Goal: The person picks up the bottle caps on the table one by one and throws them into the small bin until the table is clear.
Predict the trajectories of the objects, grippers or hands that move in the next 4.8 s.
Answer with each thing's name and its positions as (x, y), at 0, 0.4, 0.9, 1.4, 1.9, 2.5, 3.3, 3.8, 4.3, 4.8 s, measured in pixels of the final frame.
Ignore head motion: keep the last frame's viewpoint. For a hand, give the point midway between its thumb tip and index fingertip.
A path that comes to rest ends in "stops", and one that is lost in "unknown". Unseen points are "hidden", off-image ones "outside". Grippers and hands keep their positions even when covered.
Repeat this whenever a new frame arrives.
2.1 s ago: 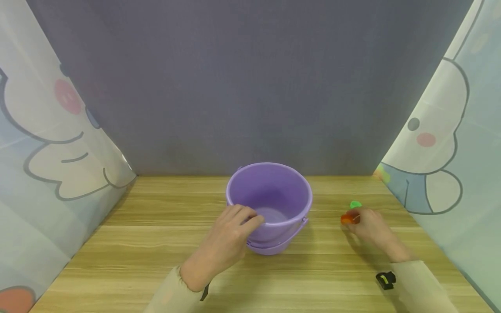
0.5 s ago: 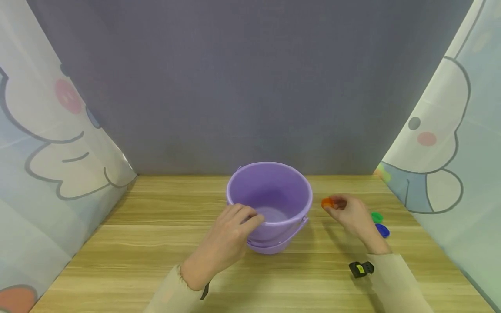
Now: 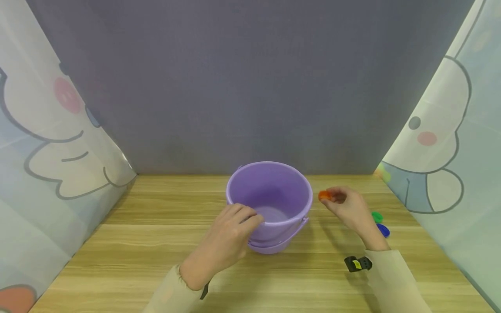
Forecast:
orange bottle cap: (324, 196) (323, 190) (322, 186) (321, 184) (317, 183) (312, 182) (304, 181) (296, 180) (288, 179) (282, 179)
right hand: (328, 199) (327, 194) (326, 189) (324, 187) (319, 186) (314, 185) (306, 186) (297, 184) (288, 184) (281, 183)

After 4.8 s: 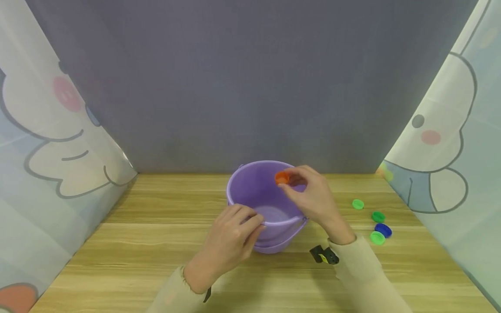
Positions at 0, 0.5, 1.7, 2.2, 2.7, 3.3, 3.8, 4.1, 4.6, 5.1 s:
orange bottle cap: (283, 178) (269, 218) hidden hidden hidden hidden hidden hidden hidden hidden
right hand: (281, 182) (282, 181) (302, 182) (313, 184) (323, 187) (334, 190) (342, 191) (348, 189) (356, 191) (359, 195)

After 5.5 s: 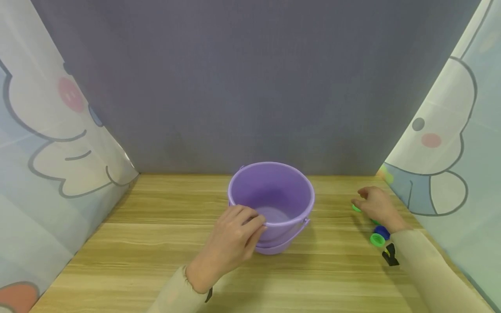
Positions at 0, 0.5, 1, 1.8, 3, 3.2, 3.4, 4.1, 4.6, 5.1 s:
light green bottle cap: (356, 208) (357, 207) (357, 204) (357, 204) (352, 202) (350, 202) (346, 201) (338, 200) (327, 199) (319, 197)
right hand: (360, 200) (363, 204) (366, 208) (367, 209) (358, 205) (355, 205) (352, 205) (343, 203) (331, 201) (320, 200)

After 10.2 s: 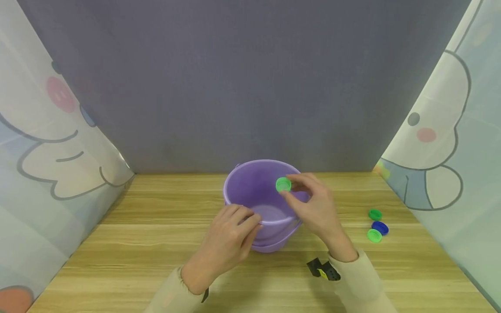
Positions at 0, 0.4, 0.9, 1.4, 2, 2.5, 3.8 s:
right hand: (284, 188) (285, 187) (287, 187) (290, 186) (302, 186) (318, 183) unknown

